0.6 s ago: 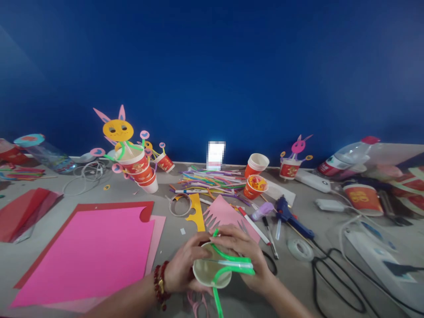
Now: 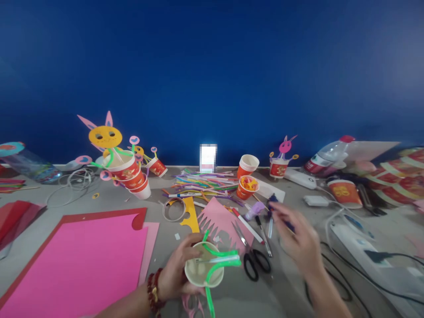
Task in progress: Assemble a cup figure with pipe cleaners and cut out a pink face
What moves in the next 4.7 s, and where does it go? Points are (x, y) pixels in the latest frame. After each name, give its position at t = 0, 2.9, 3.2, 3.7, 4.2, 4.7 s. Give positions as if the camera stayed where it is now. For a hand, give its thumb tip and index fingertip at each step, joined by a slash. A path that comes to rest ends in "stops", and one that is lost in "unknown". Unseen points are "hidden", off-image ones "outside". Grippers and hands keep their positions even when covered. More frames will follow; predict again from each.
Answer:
red paper cup with green pipe cleaners and straw: (204, 265) (210, 275) (212, 269) (209, 279) stops
blue hot glue gun: (278, 210) (226, 235) (230, 231) (251, 233) (255, 260) (252, 260)
left hand: (203, 304)/(204, 257) (209, 317)/(211, 263) (212, 313)/(211, 258) (207, 306)/(210, 271) (208, 293)/(209, 272) (208, 308)/(210, 272)
right hand: (275, 219)/(270, 207) (212, 249)/(215, 239) (214, 246)/(216, 238) (237, 241)/(236, 243) (248, 267)/(254, 271) (246, 265)/(253, 270)

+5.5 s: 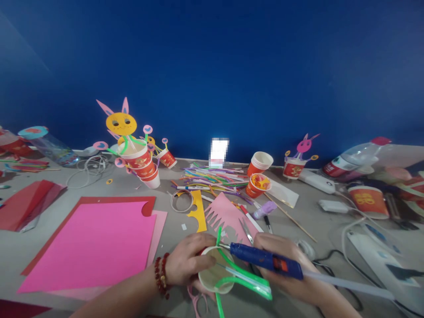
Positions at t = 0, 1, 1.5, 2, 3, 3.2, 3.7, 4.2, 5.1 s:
red paper cup with green pipe cleaners and straw: (216, 270) (216, 269) (215, 269) (215, 271) (213, 268) (213, 263) (213, 261) stops
blue hot glue gun: (267, 261) (307, 223) (318, 213) (287, 213) stops
left hand: (214, 303)/(217, 264) (214, 301)/(217, 262) (210, 296)/(216, 258) (211, 295)/(216, 261) (202, 317)/(212, 255) (201, 313)/(211, 249) (204, 307)/(208, 240) (210, 304)/(212, 240) (212, 302)/(214, 243)

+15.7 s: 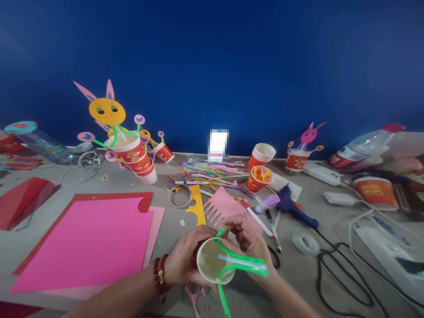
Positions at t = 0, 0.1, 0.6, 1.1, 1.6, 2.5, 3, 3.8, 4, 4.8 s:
red paper cup with green pipe cleaners and straw: (215, 261) (216, 261) (218, 261) (217, 260) (206, 234) (207, 238) (208, 239) (211, 236) (212, 237) (216, 234)
left hand: (219, 305)/(217, 238) (218, 306)/(217, 238) (218, 312)/(217, 237) (220, 294)/(216, 235) (210, 263)/(200, 217) (214, 271)/(194, 219) (210, 264)/(197, 219) (212, 257)/(198, 220) (205, 257)/(197, 220) (207, 254)/(198, 219)
right hand: (220, 240)/(223, 224) (220, 240)/(223, 224) (221, 239)/(224, 221) (220, 238)/(223, 221) (226, 232)/(222, 223) (211, 255)/(219, 221) (212, 253)/(217, 220) (214, 249)/(219, 218) (214, 248)/(215, 221) (218, 249)/(211, 224)

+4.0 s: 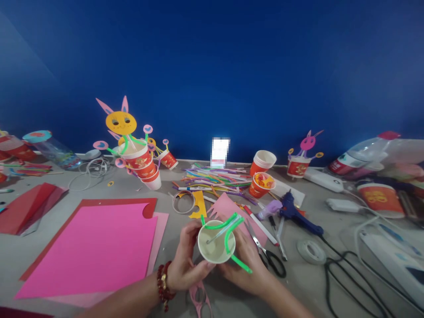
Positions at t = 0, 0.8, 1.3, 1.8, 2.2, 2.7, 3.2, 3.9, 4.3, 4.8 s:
red paper cup with green pipe cleaners and straw: (216, 242) (220, 239) (221, 239) (222, 241) (214, 236) (200, 209) (204, 213) (206, 215) (192, 210) (198, 212)
left hand: (210, 262)/(201, 224) (212, 260)/(202, 224) (210, 258)/(207, 221) (220, 270)/(216, 219) (216, 245)/(214, 218) (188, 191)/(207, 195) (191, 195)/(213, 203) (192, 196)/(215, 203) (181, 193)/(197, 193) (186, 194)/(203, 195)
right hand: (218, 254)/(219, 226) (222, 255)/(215, 229) (225, 256)/(216, 227) (227, 260)/(216, 225) (216, 249)/(222, 208) (229, 226)/(222, 214) (211, 244)/(213, 240) (211, 237)/(211, 209) (267, 207)/(260, 223) (204, 238)/(206, 244)

